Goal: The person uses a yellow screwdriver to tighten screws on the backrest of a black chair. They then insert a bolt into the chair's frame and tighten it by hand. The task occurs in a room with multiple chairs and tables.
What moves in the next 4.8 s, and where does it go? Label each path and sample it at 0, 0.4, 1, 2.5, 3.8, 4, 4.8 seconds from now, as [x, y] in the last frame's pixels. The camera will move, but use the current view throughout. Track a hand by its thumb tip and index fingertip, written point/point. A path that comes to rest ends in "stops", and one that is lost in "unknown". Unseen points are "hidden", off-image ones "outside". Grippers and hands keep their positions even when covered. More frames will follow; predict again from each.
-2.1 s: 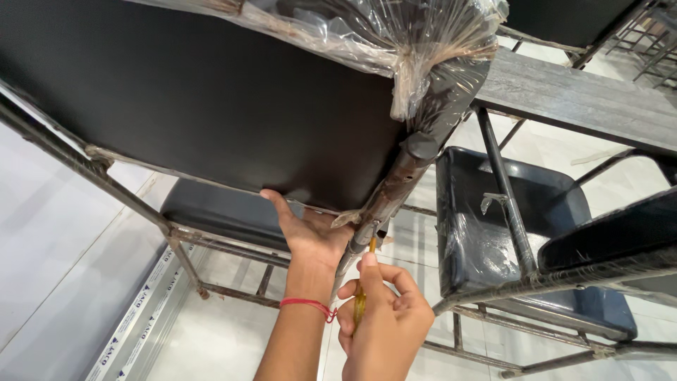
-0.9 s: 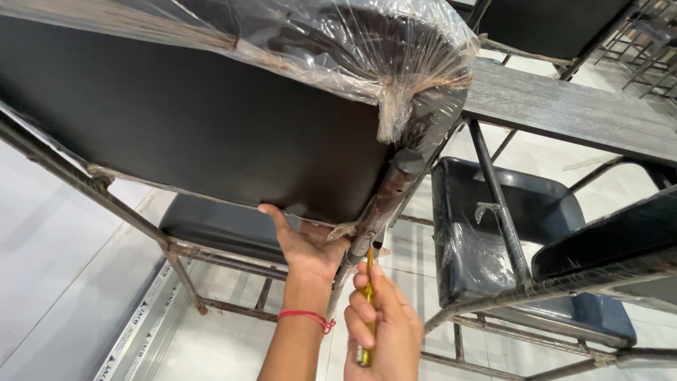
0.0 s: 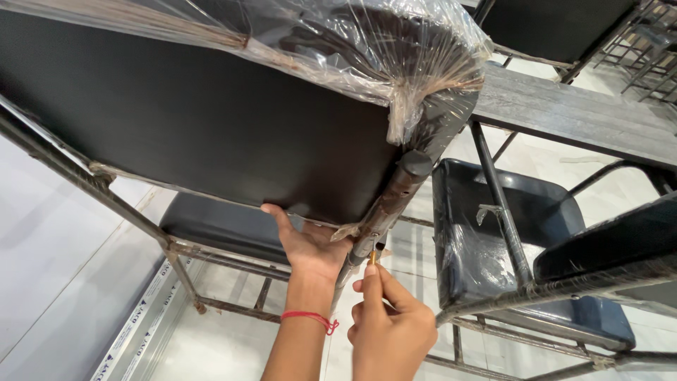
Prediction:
yellow screwdriver: [372, 277] [367, 297] [371, 288] [373, 291] [376, 276] [369, 293] [369, 292]
right hand: [373, 268]/[368, 266] [381, 271]/[359, 260] [365, 270]/[369, 255] [384, 268]/[380, 278] [372, 266]/[366, 279] [373, 260]/[369, 279] [385, 269]/[372, 264]

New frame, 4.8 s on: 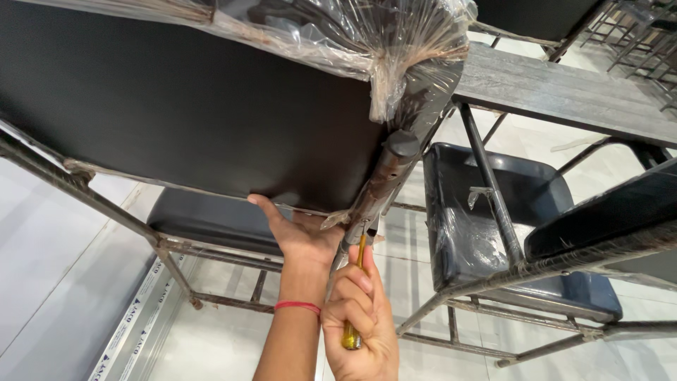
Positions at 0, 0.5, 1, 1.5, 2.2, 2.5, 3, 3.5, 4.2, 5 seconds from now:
yellow screwdriver: [358, 280] [353, 282] [376, 283] [364, 270] [349, 281] [357, 280] [355, 282] [371, 276] [351, 276] [366, 265]
right hand: [374, 257]/[360, 252] [352, 262]/[348, 262] [368, 254]/[374, 241] [360, 246]/[351, 259] [370, 247]/[349, 271] [372, 249]/[375, 270] [348, 261]/[344, 243] [365, 256]/[370, 271] [363, 248]/[344, 261] [360, 251]/[360, 249]

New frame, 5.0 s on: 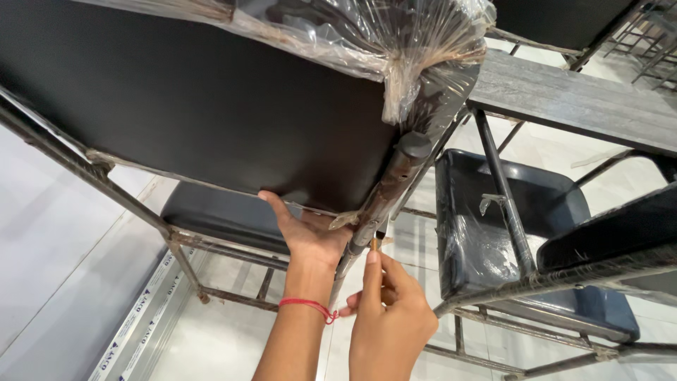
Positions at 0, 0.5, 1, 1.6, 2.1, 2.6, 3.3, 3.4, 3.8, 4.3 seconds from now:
yellow screwdriver: [377, 270] [377, 278] [381, 281] [379, 278] [354, 277] [427, 273] [403, 258] [402, 259] [443, 275] [296, 258]
left hand: [258, 197]/[324, 185] [253, 198]/[322, 184] [250, 194]/[318, 184] [251, 193]/[321, 183] [251, 194]/[319, 180] [254, 197]/[323, 179] [250, 201]/[322, 180] [250, 201]/[322, 181] [256, 195]/[305, 201] [237, 236]/[238, 233]
right hand: [371, 255]/[371, 253] [369, 272]/[375, 267] [365, 265]/[383, 256] [375, 260]/[367, 269] [368, 253]/[345, 275] [430, 263]/[408, 277] [393, 246]/[393, 215] [392, 245]/[391, 219] [419, 249]/[406, 246] [264, 258]/[269, 240]

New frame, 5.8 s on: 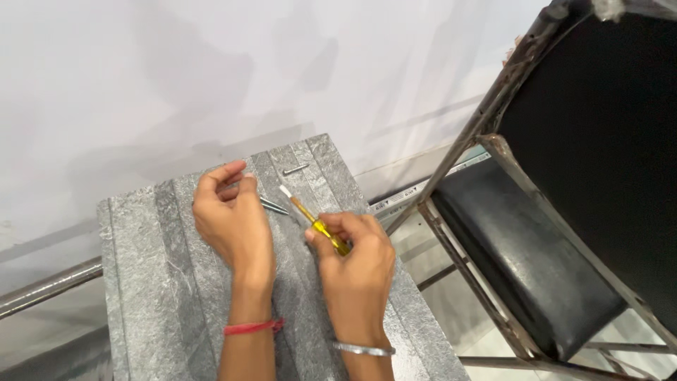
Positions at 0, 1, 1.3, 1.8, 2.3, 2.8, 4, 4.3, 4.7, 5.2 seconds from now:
silver bolt: [273, 205] [273, 205] [273, 205] [273, 205] [276, 203] [274, 201] [332, 190] [393, 208] [456, 217] [515, 232]
left hand: [244, 181]/[238, 169] [250, 189]/[247, 178] [243, 194]/[247, 177] [265, 201]/[266, 193] [268, 200]/[265, 201] [273, 205]/[270, 203] [326, 190]/[326, 186] [376, 210]/[376, 203] [395, 228]/[394, 205] [427, 264]/[430, 246]
right hand: [308, 234]/[323, 220] [314, 236]/[335, 225] [317, 229]/[337, 212] [331, 217]/[341, 209] [326, 220]/[335, 216] [327, 218]/[336, 214] [356, 209]/[362, 203] [404, 206]/[401, 207] [471, 214]/[464, 220] [533, 236]/[523, 229]

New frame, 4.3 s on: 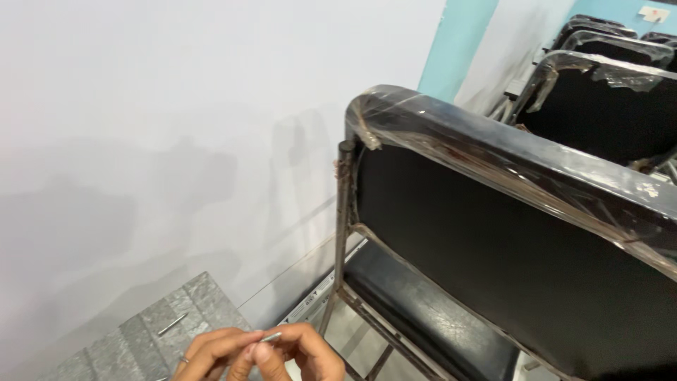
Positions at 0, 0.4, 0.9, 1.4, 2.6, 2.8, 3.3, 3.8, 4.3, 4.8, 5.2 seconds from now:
silver bolt: [269, 339] [333, 322] [388, 312] [511, 359] outside outside outside outside outside outside outside
left hand: [255, 348]/[254, 339] [296, 346]/[289, 323] [342, 368]/[340, 346] [479, 333]/[484, 334] outside outside/[603, 357] outside outside outside outside outside
right hand: [261, 343]/[264, 343] [335, 317]/[334, 324] [392, 312]/[386, 308] [514, 360]/[508, 349] outside outside outside outside outside outside outside

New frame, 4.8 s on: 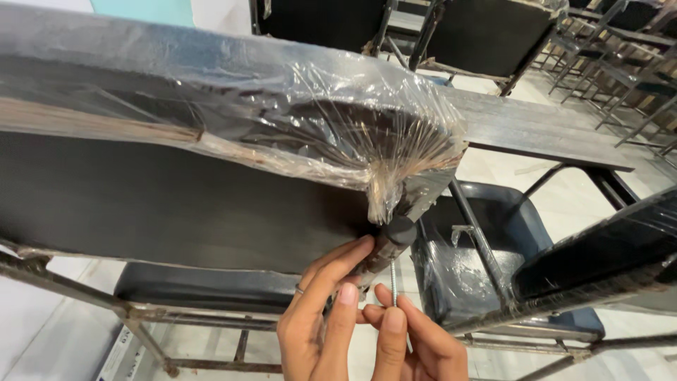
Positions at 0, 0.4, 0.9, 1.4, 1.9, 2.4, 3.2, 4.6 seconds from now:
left hand: [350, 287]/[365, 247] [368, 287]/[369, 250] [346, 287]/[365, 252] [351, 291]/[364, 256] stops
right hand: [393, 320]/[404, 307] [383, 310]/[398, 301] [401, 310]/[411, 300] [407, 310]/[417, 302] [407, 306]/[415, 297] [410, 306]/[430, 304] [380, 308]/[395, 303] [387, 314]/[406, 284]

